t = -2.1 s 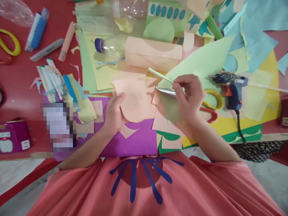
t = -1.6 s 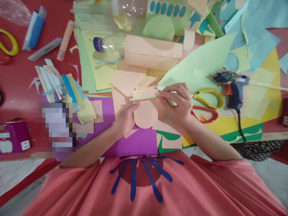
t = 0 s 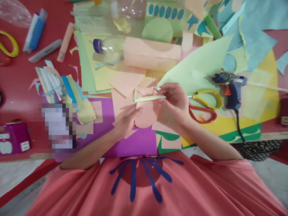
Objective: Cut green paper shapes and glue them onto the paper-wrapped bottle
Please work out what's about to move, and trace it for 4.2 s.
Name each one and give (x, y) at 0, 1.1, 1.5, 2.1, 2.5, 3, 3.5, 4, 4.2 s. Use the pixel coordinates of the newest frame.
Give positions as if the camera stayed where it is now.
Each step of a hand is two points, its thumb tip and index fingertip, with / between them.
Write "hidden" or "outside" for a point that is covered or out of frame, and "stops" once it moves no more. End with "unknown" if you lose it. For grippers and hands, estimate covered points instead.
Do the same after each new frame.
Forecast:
peach rounded paper cutout: (145, 113) (144, 120) (144, 120) stops
thin green paper roll: (150, 98) (145, 107) (146, 106) (147, 105) stops
left hand: (143, 107)/(149, 103) (147, 110)/(144, 107) (147, 109)/(144, 104) (146, 109)/(144, 104) (147, 109)/(144, 105) stops
right hand: (157, 99)/(159, 90) (148, 109)/(145, 107) (148, 108)/(146, 108) (150, 106)/(146, 104) (151, 107)/(145, 106) (151, 108)/(145, 105) (151, 110)/(143, 106) stops

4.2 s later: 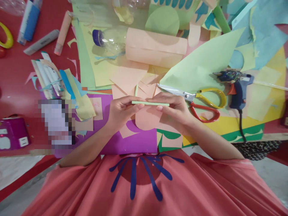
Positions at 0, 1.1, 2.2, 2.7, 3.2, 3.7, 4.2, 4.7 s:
peach rounded paper cutout: (148, 117) (146, 117) (149, 121) (149, 117) (152, 118) (148, 120) (148, 120) (147, 132)
thin green paper roll: (150, 103) (148, 103) (148, 104) (149, 103) (152, 98) (145, 103) stops
left hand: (148, 104)/(144, 103) (149, 107)/(147, 103) (149, 108)/(148, 103) (149, 108)/(151, 102) (144, 107)/(146, 99) (113, 78)/(118, 90) (132, 91)/(121, 75) (129, 92)/(127, 82)
right hand: (154, 108)/(143, 106) (154, 106)/(146, 101) (153, 104)/(148, 104) (153, 103)/(148, 105) (155, 98)/(149, 101) (149, 106)/(143, 100) (151, 103)/(145, 100) (152, 102)/(145, 101)

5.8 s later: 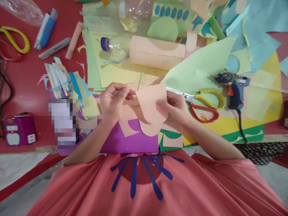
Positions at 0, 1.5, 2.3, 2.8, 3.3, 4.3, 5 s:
peach rounded paper cutout: (153, 103) (148, 108) stops
blue hot glue gun: (235, 86) hidden (228, 103) (275, 96) (174, 100) (172, 103) (173, 103)
left hand: (130, 85)/(127, 91) (145, 103)/(149, 106) (148, 103)/(149, 108) (151, 102)/(149, 110) (147, 100)/(142, 107) (145, 102)/(140, 110) (145, 102)/(139, 110)

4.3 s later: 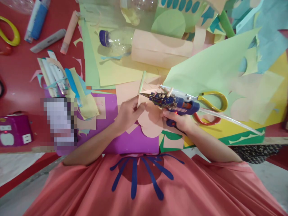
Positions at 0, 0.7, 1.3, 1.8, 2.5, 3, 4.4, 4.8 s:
peach rounded paper cutout: (150, 110) (150, 109) (149, 108) (147, 107) (146, 106) (145, 104) stops
blue hot glue gun: (175, 104) (176, 104) (178, 102) (180, 101) (181, 100) (183, 99) (186, 97) (188, 97)
left hand: (147, 103)/(141, 110) (147, 103)/(140, 111) (146, 102)/(140, 108) (145, 100)/(141, 106) (145, 100)/(142, 103) (144, 99)/(142, 99) (141, 98)/(141, 97) (140, 99)/(139, 99)
right hand: (160, 111)/(164, 115) (160, 110)/(164, 115) (162, 109)/(166, 113) (164, 107)/(168, 111) (164, 107)/(168, 112) (166, 107)/(169, 113) (170, 104)/(173, 111) (170, 103)/(172, 111)

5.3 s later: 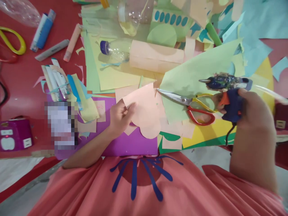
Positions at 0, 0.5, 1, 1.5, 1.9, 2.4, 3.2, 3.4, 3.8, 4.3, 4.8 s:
peach rounded paper cutout: (142, 106) (152, 118) (146, 112) (148, 112) (148, 116) (148, 118) (148, 119) (149, 120) (149, 120) (147, 122) (147, 122)
thin green paper roll: (140, 82) (140, 82) (133, 90) (152, 61) (152, 95) (147, 100) (149, 102) (149, 102) (150, 103) (147, 107) (146, 108)
blue hot glue gun: (230, 91) (223, 89) stops
left hand: (137, 103)/(138, 102) (153, 114)/(146, 120) (142, 105)/(137, 113) (147, 104)/(143, 110) (148, 107)/(146, 109) (148, 109)/(139, 116) (149, 111)/(149, 109) (149, 111)/(150, 106) (149, 111)/(150, 107) (152, 110)/(149, 107) (149, 110)/(148, 109)

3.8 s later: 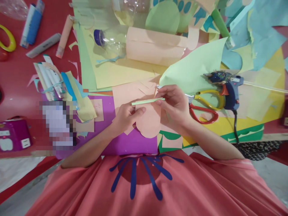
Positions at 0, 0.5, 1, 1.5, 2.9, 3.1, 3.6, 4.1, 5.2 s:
peach rounded paper cutout: (148, 119) (146, 121) (146, 121) (146, 121) (148, 120) (148, 120) (148, 118) (148, 120) (152, 124)
thin green paper roll: (148, 101) (145, 107) (145, 107) (146, 105) (151, 106) (151, 106) (149, 104) (149, 105) (151, 105)
left hand: (148, 109)/(149, 105) (150, 109)/(148, 105) (147, 109)/(147, 107) (147, 109)/(146, 106) (147, 109)/(145, 105) (148, 109)/(144, 106) (146, 106)/(142, 104) (147, 108)/(147, 104) (146, 109)/(151, 105)
right hand: (155, 101)/(157, 93) (151, 108)/(152, 99) (149, 108)/(149, 107) (150, 107)/(149, 106) (153, 109)/(145, 106) (152, 109)/(144, 107) (152, 109)/(147, 96) (153, 108)/(144, 102) (151, 107)/(144, 101)

